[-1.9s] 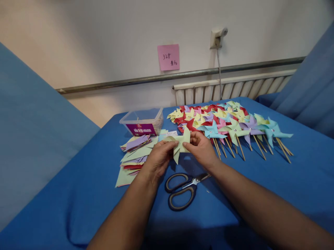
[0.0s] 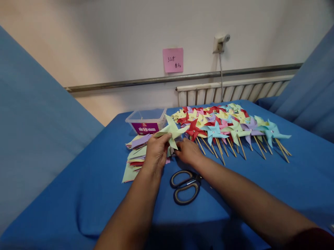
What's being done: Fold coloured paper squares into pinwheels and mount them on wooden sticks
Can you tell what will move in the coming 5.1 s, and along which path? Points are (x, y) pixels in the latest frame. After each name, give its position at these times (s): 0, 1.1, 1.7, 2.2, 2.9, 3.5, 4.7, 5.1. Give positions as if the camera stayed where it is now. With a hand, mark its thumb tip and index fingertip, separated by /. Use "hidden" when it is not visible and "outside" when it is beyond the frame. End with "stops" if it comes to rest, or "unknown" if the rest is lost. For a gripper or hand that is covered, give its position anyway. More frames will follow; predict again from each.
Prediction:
pale green paper pinwheel: (173, 132) (171, 131) (172, 131) (173, 132) (176, 132) (178, 133) stops
left hand: (175, 134)/(171, 131) (174, 134)/(170, 131) (174, 134)/(170, 131) (175, 134)/(172, 131) (177, 135)/(174, 131) (179, 136)/(176, 133) stops
right hand: (176, 151)/(175, 148) (178, 149)/(175, 147) (178, 155)/(178, 156) (193, 164)/(192, 165) (188, 162)/(189, 163) (189, 163)/(185, 164) (187, 159)/(187, 160) (188, 160)/(187, 160)

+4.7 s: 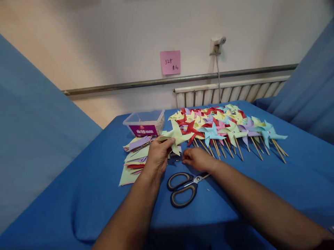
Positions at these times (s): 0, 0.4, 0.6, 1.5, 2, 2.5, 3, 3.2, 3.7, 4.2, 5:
right hand: (185, 162)/(184, 163) (185, 162)/(185, 163) (182, 162)/(184, 162) (182, 161)/(182, 162) (184, 159)/(183, 159) (182, 161)/(181, 162) (180, 159)/(178, 158) (182, 160)/(180, 160) (182, 160)/(181, 159) (183, 159)/(181, 160) (180, 161)/(178, 162)

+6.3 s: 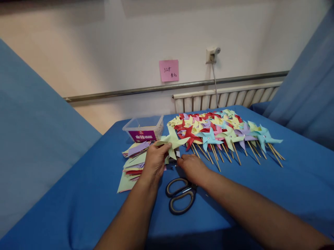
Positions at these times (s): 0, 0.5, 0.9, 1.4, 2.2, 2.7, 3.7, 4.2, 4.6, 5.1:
pale green paper pinwheel: (173, 142) (173, 141) (172, 142) (179, 144) (181, 144) (181, 144) (182, 145) stops
left hand: (174, 144)/(171, 141) (174, 144)/(172, 142) (172, 144)/(168, 142) (179, 148)/(177, 148) (180, 149)/(178, 149) (180, 149)/(178, 148) (183, 149)/(180, 148) stops
right hand: (184, 165)/(180, 166) (185, 165)/(181, 165) (185, 152)/(183, 152) (187, 148)/(184, 147) (188, 146)/(185, 145) (188, 146)/(185, 146) (187, 149)/(184, 150) (186, 149)/(184, 149) (185, 148)/(186, 148) (183, 149)/(184, 146)

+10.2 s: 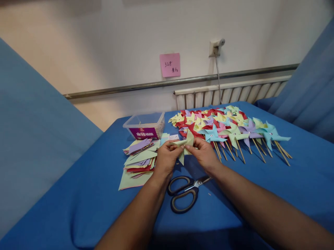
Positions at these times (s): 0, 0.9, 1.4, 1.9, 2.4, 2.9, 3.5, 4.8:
pale green paper pinwheel: (185, 143) (185, 143) (185, 144) (185, 144) (190, 139) (184, 136) (175, 139) (183, 157)
left hand: (186, 146)/(180, 143) (186, 145)/(180, 142) (186, 146)/(183, 143) (187, 147)/(183, 144) (181, 142)/(179, 140) (187, 146)/(188, 142) (179, 140)/(176, 147) (191, 155)/(191, 156)
right hand: (184, 146)/(186, 145) (184, 145)/(186, 144) (184, 146)/(184, 144) (184, 146)/(184, 144) (192, 140)/(192, 140) (189, 144)/(184, 143) (180, 157)/(176, 144) unknown

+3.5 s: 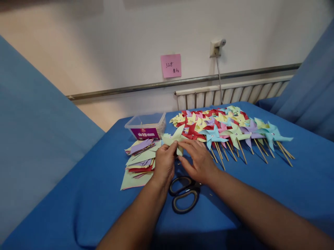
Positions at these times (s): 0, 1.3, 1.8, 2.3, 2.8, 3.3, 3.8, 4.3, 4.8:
pale green paper pinwheel: (176, 139) (184, 158) (181, 155) (183, 155) (175, 148) (176, 140) (180, 142) stops
wooden stick: hidden hidden hidden hidden (179, 140) (191, 159) (191, 162) (190, 160) (188, 160)
left hand: (180, 141)/(177, 147) (192, 155)/(192, 157) (193, 153)/(192, 158) (189, 152)/(191, 152) (184, 147)/(183, 148) (179, 143)/(177, 141) (183, 144)/(179, 140) stops

